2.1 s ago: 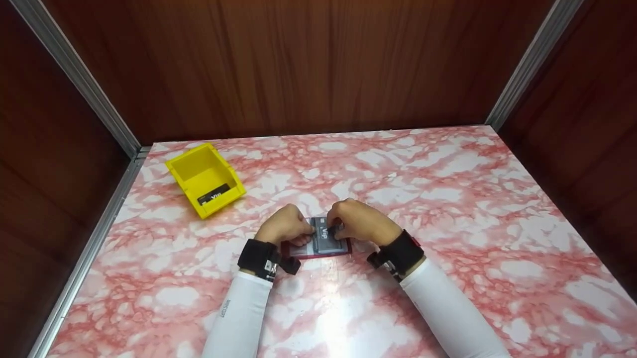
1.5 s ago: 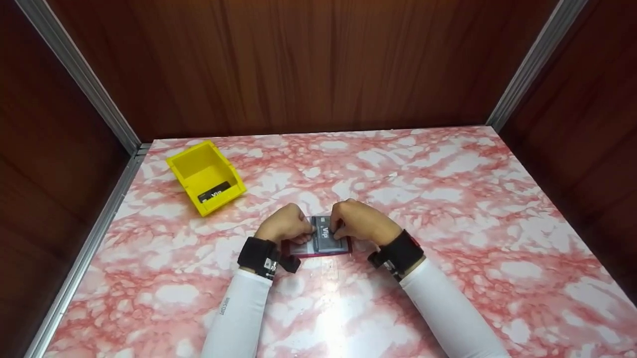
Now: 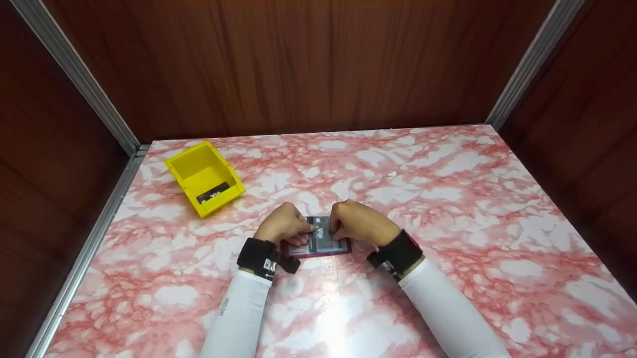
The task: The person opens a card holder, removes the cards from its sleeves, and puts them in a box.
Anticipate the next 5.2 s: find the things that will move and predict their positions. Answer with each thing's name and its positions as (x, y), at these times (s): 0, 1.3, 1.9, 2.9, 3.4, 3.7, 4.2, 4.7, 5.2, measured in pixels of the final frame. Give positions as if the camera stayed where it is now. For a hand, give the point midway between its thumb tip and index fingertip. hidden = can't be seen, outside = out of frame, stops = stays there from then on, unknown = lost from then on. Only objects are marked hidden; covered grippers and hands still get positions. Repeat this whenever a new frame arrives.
black VIP card: (320, 233) (316, 233) (315, 233) (316, 233) (314, 233) (313, 233) (311, 233) (306, 232) (302, 230)
left hand: (316, 229) (314, 225) (314, 227) (312, 226) (314, 226) (315, 227) (310, 227) (305, 227) (302, 224)

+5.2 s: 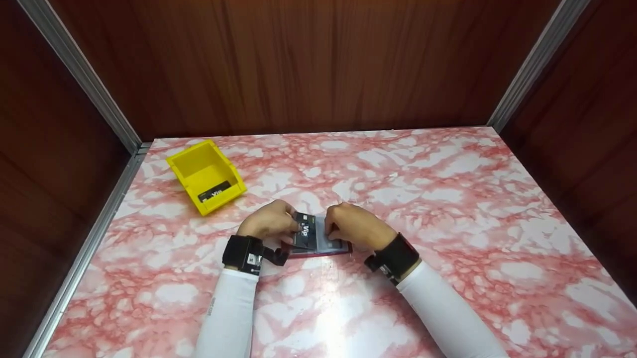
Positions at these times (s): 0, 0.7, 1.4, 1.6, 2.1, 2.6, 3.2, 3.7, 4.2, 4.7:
black VIP card: (304, 230) (298, 224) (296, 221) (295, 222) (286, 208) (235, 181) (204, 178) (211, 177) (215, 180) (219, 182)
left hand: (303, 223) (299, 217) (296, 209) (295, 209) (282, 198) (232, 172) (200, 171) (209, 170) (213, 171) (217, 174)

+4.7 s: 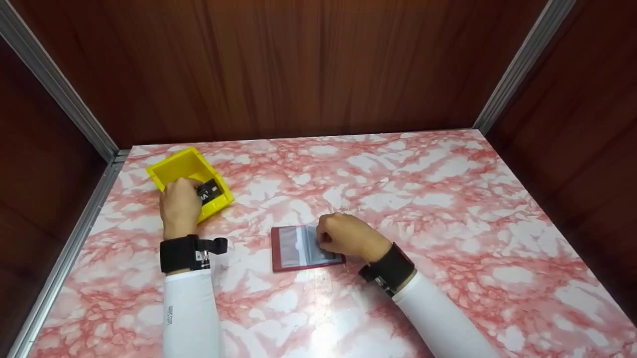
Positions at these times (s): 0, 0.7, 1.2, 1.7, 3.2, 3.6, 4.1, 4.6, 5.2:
left hand: (202, 185) (205, 187) (205, 185) (202, 181) (298, 233) (297, 237) (297, 237) (297, 236) (285, 223)
right hand: (328, 241) (326, 242) (327, 242) (326, 242) (339, 234) (337, 239) (331, 240) (324, 242) (316, 236)

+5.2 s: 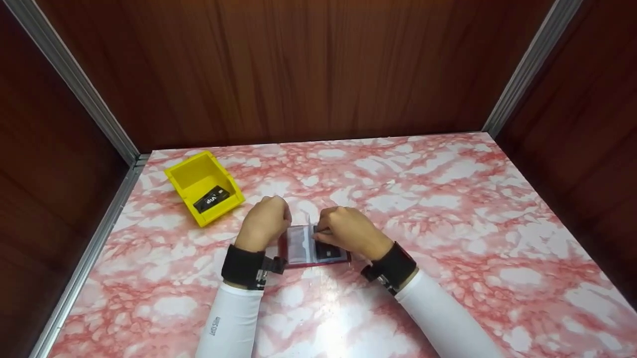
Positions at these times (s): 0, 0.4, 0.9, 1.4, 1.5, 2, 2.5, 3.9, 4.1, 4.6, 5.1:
left hand: (292, 222) (292, 223) (304, 230) (309, 239) (309, 239) (312, 241) (311, 241) (311, 239) (311, 238) (310, 239) (316, 240)
right hand: (322, 234) (317, 254) (334, 231) (343, 232) (342, 235) (339, 240) stops

